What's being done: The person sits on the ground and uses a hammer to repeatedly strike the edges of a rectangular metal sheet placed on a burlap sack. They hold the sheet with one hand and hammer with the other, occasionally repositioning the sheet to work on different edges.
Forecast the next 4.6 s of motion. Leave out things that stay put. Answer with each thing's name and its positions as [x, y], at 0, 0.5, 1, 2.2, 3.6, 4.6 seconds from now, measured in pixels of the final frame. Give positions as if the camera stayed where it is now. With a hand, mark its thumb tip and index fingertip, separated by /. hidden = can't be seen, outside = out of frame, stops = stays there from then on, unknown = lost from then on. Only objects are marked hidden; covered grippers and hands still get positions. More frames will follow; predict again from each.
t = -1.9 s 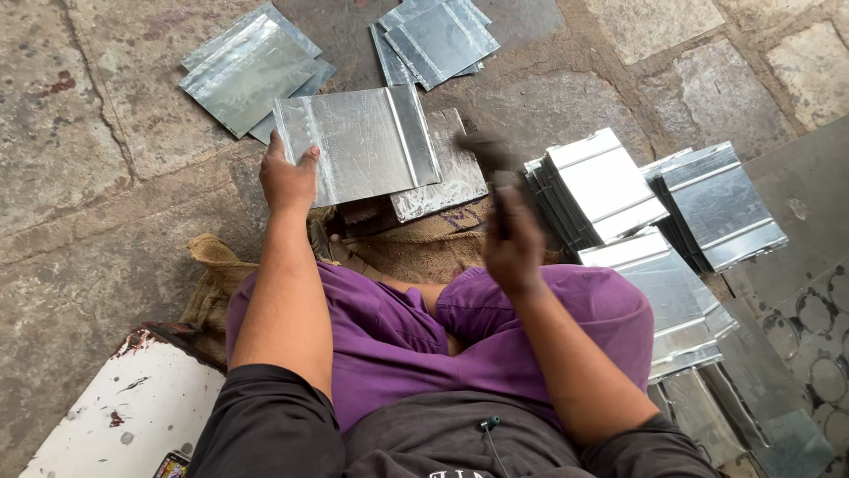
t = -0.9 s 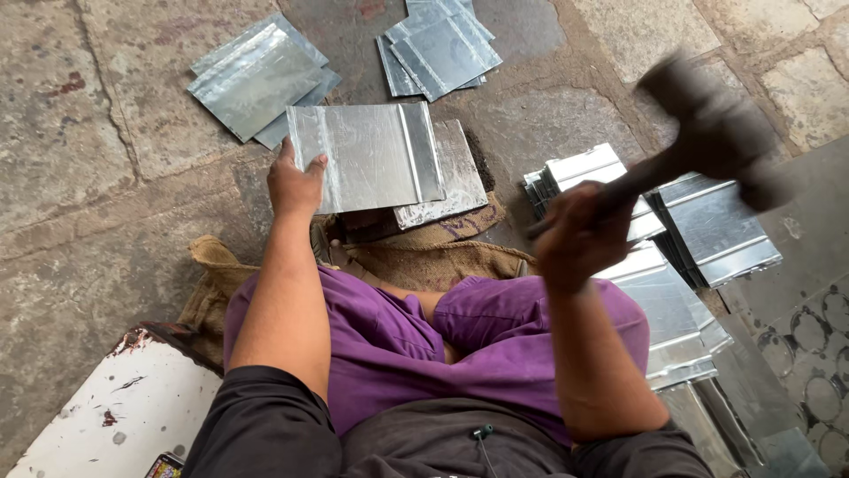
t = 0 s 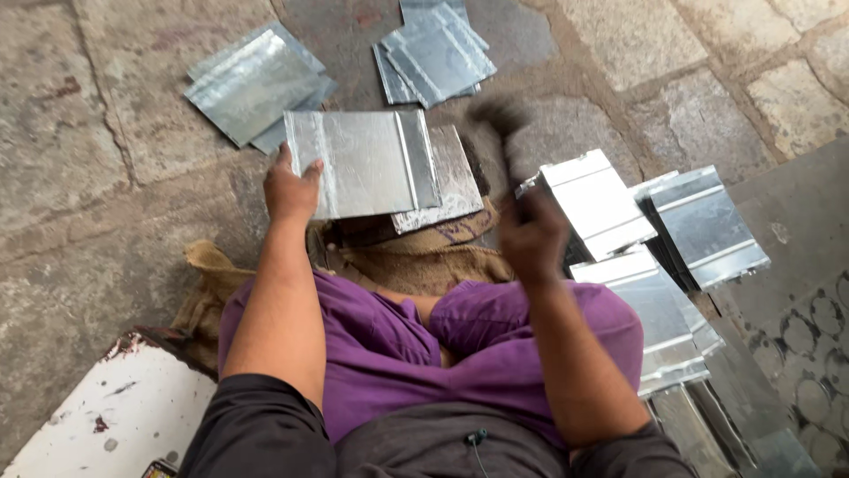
ribbed rectangular metal sheet: [362, 163] [369, 165] [370, 166] [373, 170] [381, 178] [378, 181]
dark metal hammer: [508, 159] [478, 186] [472, 191] [481, 170] [606, 144] [554, 124]
left hand: [322, 162]/[283, 142] [326, 163]/[289, 140] [326, 163]/[291, 140] [329, 163]/[301, 136] [336, 166]/[312, 136] [333, 171]/[314, 141]
right hand: [505, 200]/[511, 197] [486, 212]/[489, 207] [490, 211]/[491, 199] [486, 200]/[492, 182] [557, 191]/[566, 170] [537, 178]/[549, 152]

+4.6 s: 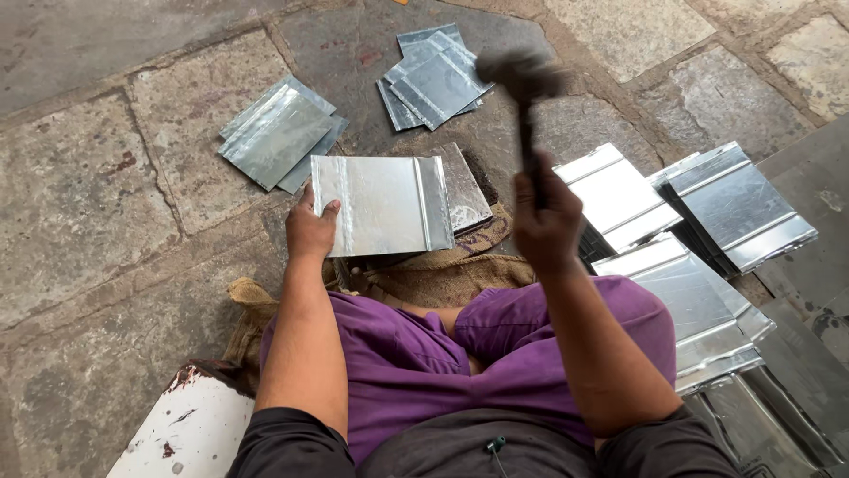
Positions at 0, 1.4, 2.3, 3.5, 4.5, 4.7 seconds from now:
dark metal hammer: [527, 126] [469, 189] [502, 159] [472, 170] [464, 180] [470, 189]
left hand: [338, 201]/[318, 177] [337, 203]/[315, 179] [336, 206]/[317, 188] [329, 209]/[313, 190] [327, 213]/[311, 216] [326, 208]/[314, 211]
right hand: [519, 181]/[527, 154] [482, 210]/[482, 203] [493, 194]/[495, 182] [475, 201]/[480, 192] [467, 212]/[478, 205] [470, 217]/[484, 208]

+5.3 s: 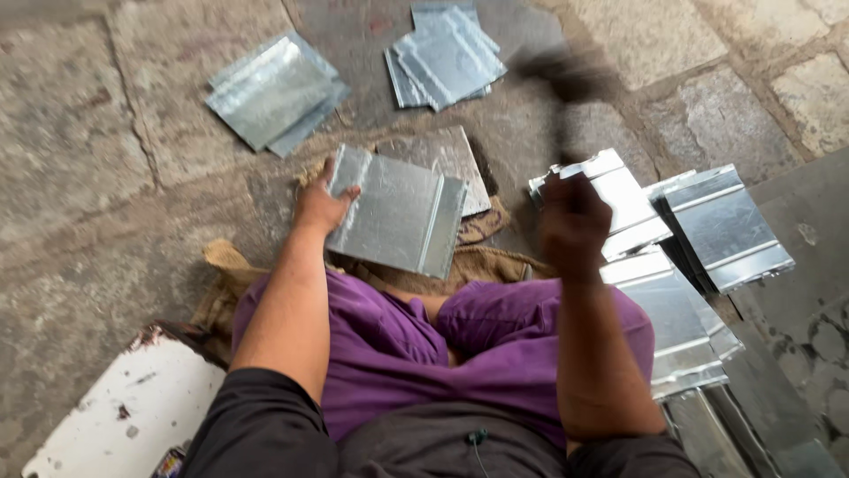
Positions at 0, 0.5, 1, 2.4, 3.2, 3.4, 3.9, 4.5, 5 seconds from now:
ribbed rectangular metal sheet: [397, 211] [400, 204] [400, 203] [399, 195] [403, 192] stops
dark metal hammer: [564, 126] [482, 160] [471, 182] [500, 138] [683, 116] [524, 179] [712, 179] [744, 170] [663, 109]
left hand: [359, 185]/[327, 150] [364, 181]/[332, 148] [363, 180]/[332, 146] [362, 173]/[329, 140] stops
right hand: [554, 198]/[566, 178] [494, 194]/[491, 189] [488, 202]/[489, 195] [508, 178]/[515, 160] [612, 175]/[620, 146] [503, 207]/[506, 199] [585, 193]/[599, 165] [636, 203]/[637, 171] [610, 180]/[628, 146]

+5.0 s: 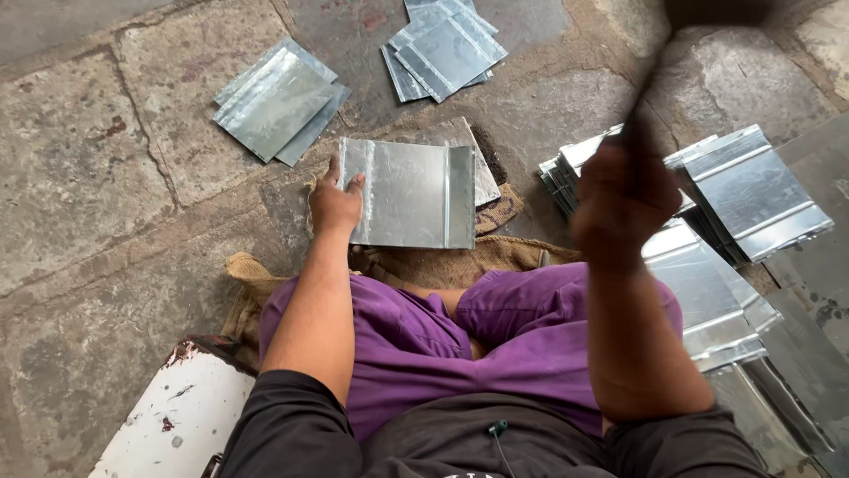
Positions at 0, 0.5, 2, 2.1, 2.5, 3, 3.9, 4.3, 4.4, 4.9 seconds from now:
ribbed rectangular metal sheet: [406, 194] [406, 194] [404, 194] [407, 193] [405, 192] [402, 193] [401, 184] [399, 182] [402, 185] [396, 178]
dark metal hammer: [646, 90] [529, 103] [687, 183] [514, 181] [734, 81] [547, 102] [561, 177] [608, 74] [732, 121] [621, 88]
left hand: [363, 179]/[331, 156] [361, 181]/[332, 159] [355, 181]/[329, 163] [357, 180]/[330, 161] [355, 178]/[329, 159] [350, 178]/[326, 162] [348, 175]/[330, 180] [345, 174]/[328, 180] stops
right hand: [600, 166]/[615, 131] [535, 170]/[537, 158] [583, 209]/[589, 179] [518, 216]/[516, 205] [623, 172]/[647, 128] [543, 181]/[553, 172] [533, 216]/[528, 212] [564, 174]/[579, 151] [607, 199]/[622, 166] [590, 177]/[603, 154]

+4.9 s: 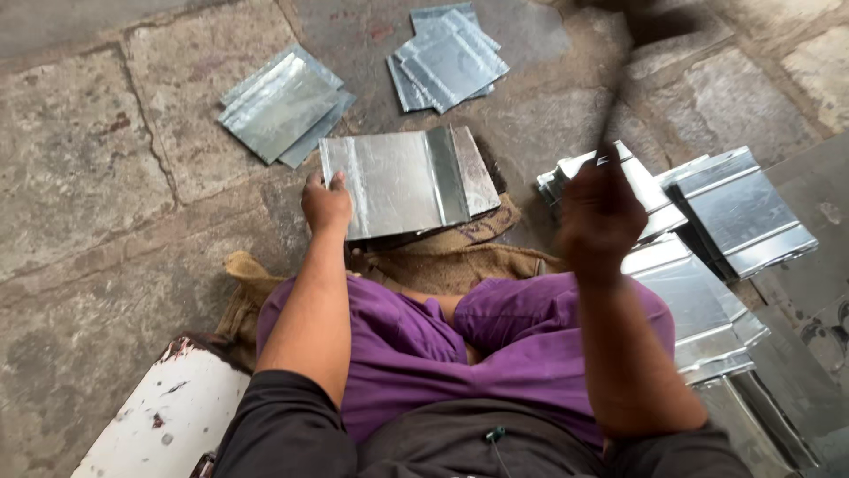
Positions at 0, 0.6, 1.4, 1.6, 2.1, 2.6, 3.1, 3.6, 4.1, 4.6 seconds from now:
dark metal hammer: [616, 100] [541, 109] [745, 212] [470, 211] [665, 230] [758, 182] [573, 113] [468, 204] [522, 190] [684, 239]
right hand: [584, 185]/[597, 163] [540, 189]/[552, 167] [607, 220]/[620, 186] [482, 243]/[485, 226] [550, 238]/[562, 211] [638, 204]/[653, 173] [555, 200]/[555, 194] [489, 233]/[493, 212] [515, 238]/[514, 239] [597, 244]/[590, 223]

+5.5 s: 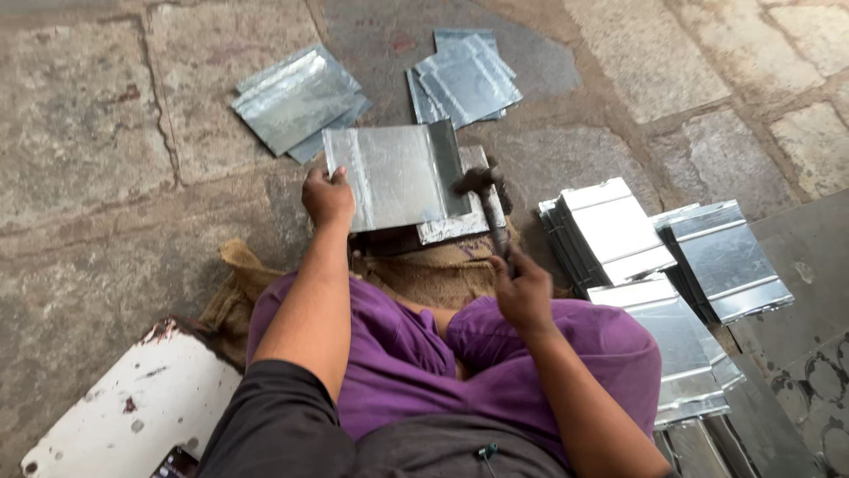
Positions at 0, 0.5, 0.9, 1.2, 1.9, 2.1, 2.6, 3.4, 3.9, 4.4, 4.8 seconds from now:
ribbed rectangular metal sheet: [395, 175] [397, 172] [396, 170] [401, 173] [407, 181] [406, 183] [407, 189] [413, 189] [420, 190] [441, 176] [438, 170]
dark metal hammer: [492, 208] [476, 228] [475, 228] [561, 182] [505, 190] [470, 177] [469, 184] [493, 157] [491, 162] [535, 188] [532, 184]
left hand: [341, 165]/[335, 177] [342, 165]/[335, 176] [343, 164]/[337, 175] [358, 169]/[338, 170] [362, 172]/[335, 167] [360, 174]/[335, 165] [361, 175]/[340, 168] [366, 177]/[349, 171] [371, 187]/[354, 187] [392, 190]/[360, 176] [396, 193]/[357, 171]
right hand: [500, 257]/[501, 249] [493, 263]/[496, 251] [493, 259]/[493, 253] [539, 239]/[539, 215] [500, 229]/[497, 222] [486, 219]/[494, 201] [486, 224]/[492, 208] [500, 197]/[499, 194] [506, 200]/[506, 192] [533, 202]/[534, 207] [529, 199]/[527, 203]

